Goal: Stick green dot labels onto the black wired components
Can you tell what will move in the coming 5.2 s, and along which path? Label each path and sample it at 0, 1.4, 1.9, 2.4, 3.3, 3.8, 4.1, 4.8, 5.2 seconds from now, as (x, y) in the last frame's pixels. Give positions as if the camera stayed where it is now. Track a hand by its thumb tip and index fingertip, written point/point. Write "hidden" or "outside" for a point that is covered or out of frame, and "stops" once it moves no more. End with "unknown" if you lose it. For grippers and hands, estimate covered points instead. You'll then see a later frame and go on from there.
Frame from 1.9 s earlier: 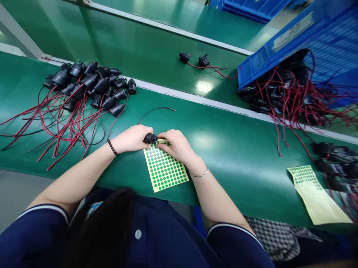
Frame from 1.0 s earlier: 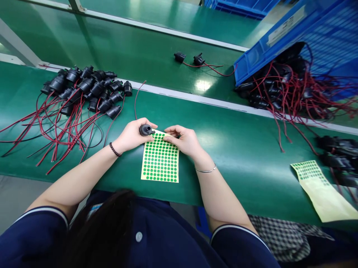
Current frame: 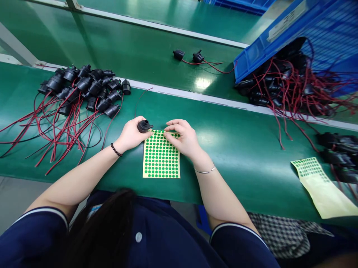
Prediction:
black wired component: (144, 126) (151, 135) stops
sheet of green dot labels: (162, 155) (170, 149) stops
left hand: (153, 133)/(146, 129) (153, 139)/(154, 131) (153, 139)/(155, 133) (154, 138)/(156, 133) (156, 140)/(154, 133) stops
right hand: (165, 133)/(164, 132) (158, 137)/(160, 138) (159, 139)/(161, 139) (157, 140)/(160, 135) (160, 136)/(157, 135) stops

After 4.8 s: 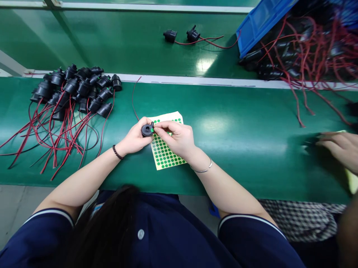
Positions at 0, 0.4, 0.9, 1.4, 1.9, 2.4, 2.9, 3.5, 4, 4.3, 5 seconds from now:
left hand: (153, 137)/(150, 129) (154, 137)/(150, 129) (155, 136)/(150, 128) (152, 131)/(146, 122) (148, 130)/(145, 121) (148, 132)/(146, 124) (151, 132)/(148, 125) (151, 132)/(150, 127) (152, 134)/(149, 127) (153, 135)/(149, 128) (151, 132)/(148, 125)
right hand: (155, 129)/(152, 129) (155, 130)/(150, 130) (155, 130)/(149, 129) (152, 131)/(146, 124) (150, 133)/(145, 120) (157, 132)/(146, 124) (160, 129)/(151, 125) (156, 132)/(154, 134) stops

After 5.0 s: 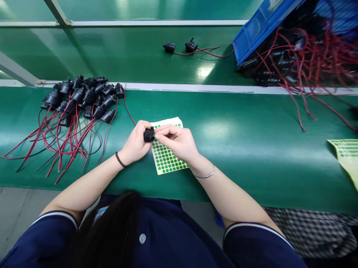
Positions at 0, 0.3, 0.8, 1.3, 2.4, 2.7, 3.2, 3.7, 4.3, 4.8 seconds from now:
black wired component: (149, 135) (142, 122) (140, 119) hidden hidden hidden hidden hidden hidden hidden
black wired component: (169, 48) (169, 48) (169, 48) (169, 48) (169, 48) (168, 50) (131, 100) (141, 128) (149, 134) (141, 131)
green dot label: (153, 138) (119, 129) (7, 99) hidden hidden hidden hidden hidden hidden hidden
left hand: (152, 137)/(150, 131) (151, 126)/(142, 121) (142, 115)/(142, 121) unknown
right hand: (155, 136)/(156, 137) (158, 131)/(156, 126) (158, 130)/(156, 125) (164, 126)/(163, 125) (180, 57)/(178, 56) (170, 54)/(171, 47) (138, 107)/(138, 97) (160, 129)/(157, 126) (159, 130)/(159, 128) (158, 126)/(160, 128)

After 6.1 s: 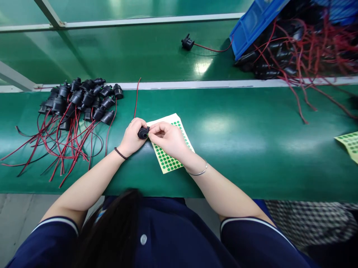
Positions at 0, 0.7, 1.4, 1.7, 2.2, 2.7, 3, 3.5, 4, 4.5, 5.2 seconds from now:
left hand: (146, 132)/(144, 131) (144, 133)/(143, 131) (149, 133)/(143, 130) (152, 135)/(145, 131) (154, 136)/(146, 132) (153, 136)/(145, 131) (152, 136)/(145, 130) (149, 135)/(144, 131) (147, 133)/(143, 129) (153, 135)/(144, 130) (149, 131)/(142, 127)
right hand: (149, 135)/(150, 136) (144, 138)/(149, 131) (146, 133)/(147, 129) (148, 133)/(145, 132) (149, 132)/(145, 132) (150, 131)/(146, 130) (149, 133)/(143, 130) (149, 136)/(142, 132) (149, 134)/(142, 130) (149, 134)/(142, 132) (150, 134)/(144, 127)

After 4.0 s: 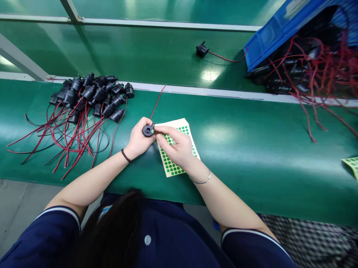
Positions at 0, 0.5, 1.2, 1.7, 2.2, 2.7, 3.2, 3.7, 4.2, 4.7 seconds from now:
black wired component: (148, 130) (150, 132) (150, 130) (152, 135) (154, 137) (152, 135) (154, 138) (148, 128) (150, 128) hidden
green dot label: (153, 131) (154, 131) (154, 130) (157, 137) (157, 137) (157, 137) (154, 130) (152, 125) hidden hidden
right hand: (158, 136)/(152, 131) (158, 135)/(151, 132) (160, 136)/(155, 128) (160, 136)/(159, 137) (158, 138)/(159, 141) (159, 138)/(159, 139) (158, 140)/(160, 142) (160, 135)/(155, 128) (157, 139)/(151, 126) (163, 135)/(162, 127)

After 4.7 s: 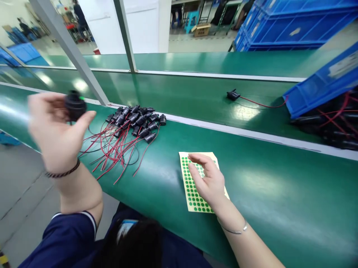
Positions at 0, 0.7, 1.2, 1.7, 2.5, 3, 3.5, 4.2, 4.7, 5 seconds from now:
black wired component: (233, 95) (233, 95) (233, 95) (225, 95) (179, 159) stops
right hand: (190, 164)/(189, 156) (195, 160)/(191, 157) (229, 106)/(231, 107) (217, 98)/(220, 90) (190, 164)/(186, 155) (189, 161)/(188, 157) (191, 161)/(192, 163) (186, 164)/(188, 165) stops

